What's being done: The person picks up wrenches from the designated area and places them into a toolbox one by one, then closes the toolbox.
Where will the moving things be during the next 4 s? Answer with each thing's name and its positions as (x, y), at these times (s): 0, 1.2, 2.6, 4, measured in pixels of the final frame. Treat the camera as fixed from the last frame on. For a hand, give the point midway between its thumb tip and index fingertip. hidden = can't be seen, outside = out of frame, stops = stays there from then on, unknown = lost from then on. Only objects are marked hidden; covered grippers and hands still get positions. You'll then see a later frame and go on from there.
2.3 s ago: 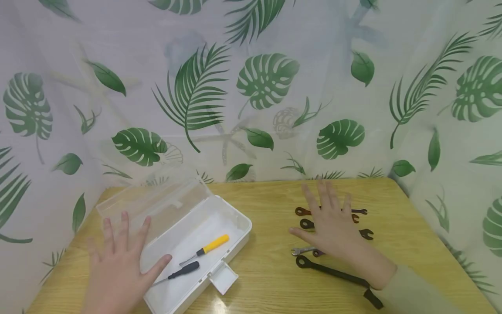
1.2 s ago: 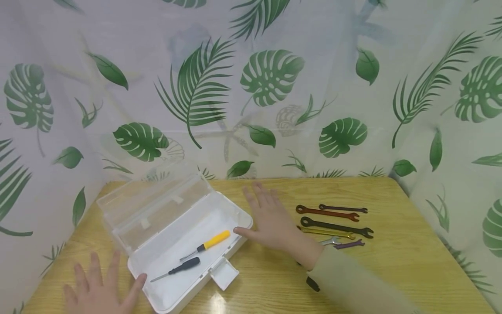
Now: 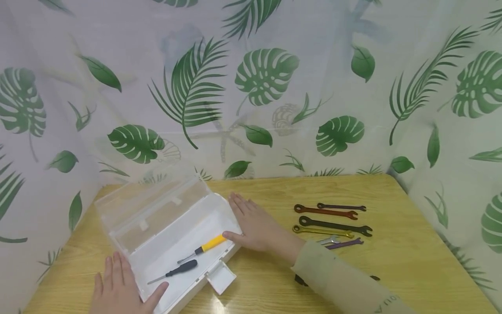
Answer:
white plastic toolbox with clear lid: (183, 242) (193, 239) (219, 228) (231, 226)
left hand: (162, 260) (169, 246) (190, 222) (202, 222)

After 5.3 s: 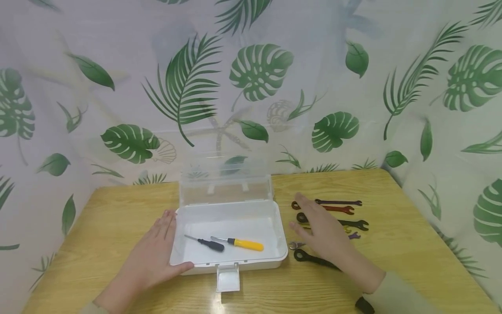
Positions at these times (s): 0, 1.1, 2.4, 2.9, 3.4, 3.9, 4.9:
small purple wrench: (338, 202) (338, 202) (332, 202) (332, 202) (333, 201) (334, 198) (312, 186)
right hand: (297, 204) (332, 186) (331, 197) (331, 199) (331, 199) (331, 196) (311, 186)

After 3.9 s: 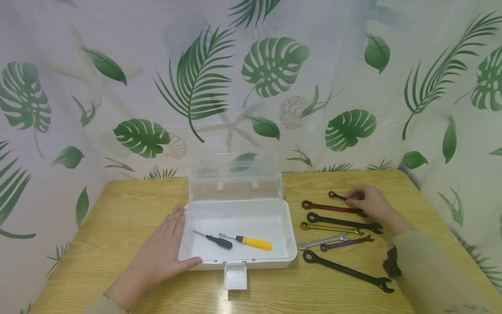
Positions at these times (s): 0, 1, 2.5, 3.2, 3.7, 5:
small purple wrench: (347, 199) (324, 187) (263, 195) (244, 207) (243, 209) (246, 210)
right hand: (343, 197) (323, 186) (269, 194) (250, 204) (247, 205) (257, 196)

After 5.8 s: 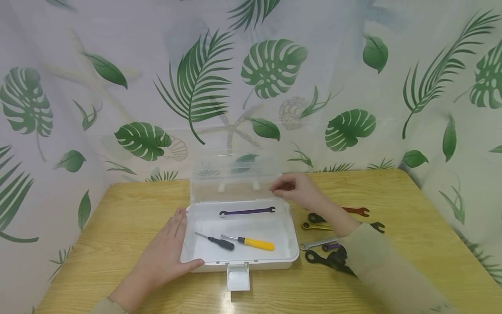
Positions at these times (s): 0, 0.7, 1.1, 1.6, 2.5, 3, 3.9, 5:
red wrench: (349, 210) (349, 210) (349, 210) (349, 210) (349, 210) (334, 205) (337, 204) (334, 195)
right hand: (279, 189) (303, 185) (314, 185) (325, 190) (333, 198) (333, 203) (333, 205) (334, 194)

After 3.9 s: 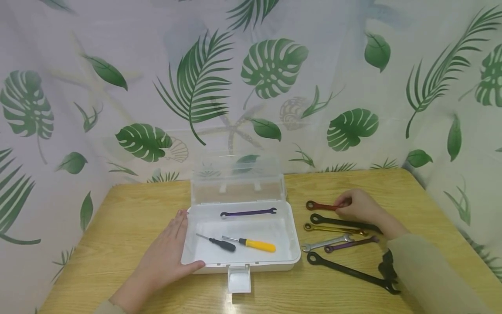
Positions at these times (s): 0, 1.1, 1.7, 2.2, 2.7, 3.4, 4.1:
red wrench: (337, 208) (336, 198) (334, 189) (326, 185) (309, 188) (278, 197) (259, 201)
right hand: (336, 206) (336, 194) (335, 186) (326, 183) (313, 185) (285, 194) (267, 197)

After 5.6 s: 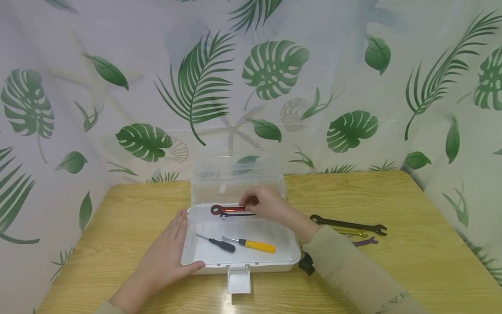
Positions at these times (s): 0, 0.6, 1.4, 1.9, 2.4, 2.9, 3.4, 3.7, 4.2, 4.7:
right hand: (252, 203) (257, 198) (281, 188) (301, 183) (322, 185) (340, 191) (350, 203) (351, 208) (349, 216) (348, 219)

